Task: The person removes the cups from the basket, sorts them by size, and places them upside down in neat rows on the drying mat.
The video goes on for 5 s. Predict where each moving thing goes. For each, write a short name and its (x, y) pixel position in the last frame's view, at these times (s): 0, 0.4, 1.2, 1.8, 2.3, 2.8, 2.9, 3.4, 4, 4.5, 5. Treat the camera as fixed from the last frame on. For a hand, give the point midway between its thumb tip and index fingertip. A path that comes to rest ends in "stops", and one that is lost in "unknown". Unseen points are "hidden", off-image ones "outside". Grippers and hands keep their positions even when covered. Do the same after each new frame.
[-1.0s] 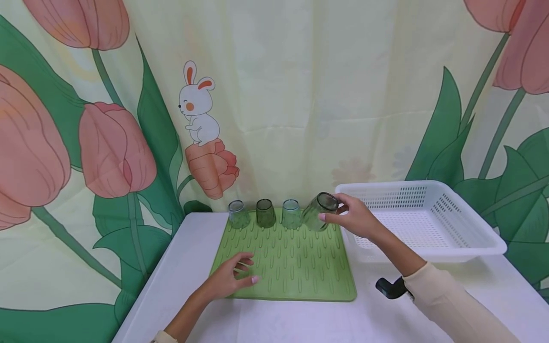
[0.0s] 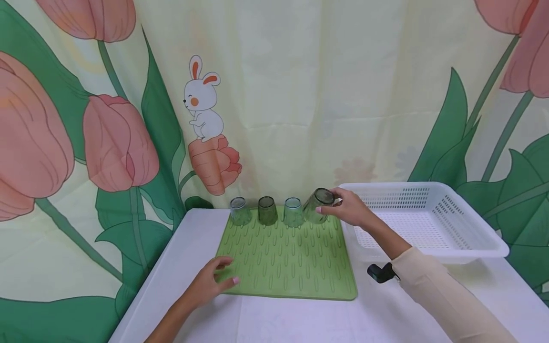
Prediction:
large smoky green glass cup: (319, 205) (320, 203) (317, 202) (317, 204) (315, 205) (301, 206) (298, 206) (282, 209) (262, 217) (255, 221) (250, 223)
left hand: (238, 270) (227, 273) (224, 278) (224, 280) (224, 280) (221, 279) stops
right hand: (325, 203) (326, 201) (321, 199) (322, 199) (319, 200) (305, 202) (303, 201) (284, 203) (267, 211) (260, 215) (254, 217)

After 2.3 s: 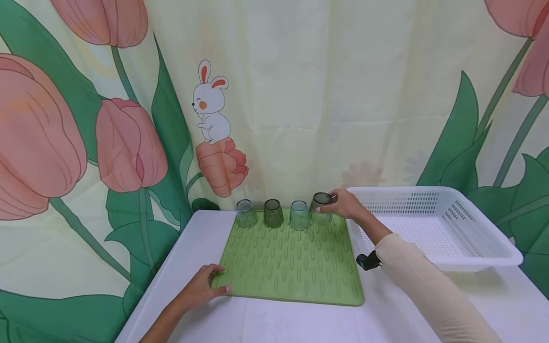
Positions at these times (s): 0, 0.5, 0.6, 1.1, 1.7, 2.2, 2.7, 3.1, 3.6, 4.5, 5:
large smoky green glass cup: (321, 208) (307, 209) (304, 209) (288, 212) (268, 220) (261, 223) (256, 225) (249, 228) (246, 229) (241, 231) (241, 231)
right hand: (325, 203) (311, 205) (309, 204) (290, 206) (273, 214) (266, 218) (260, 219) (252, 223) (249, 224) (244, 226) (250, 226)

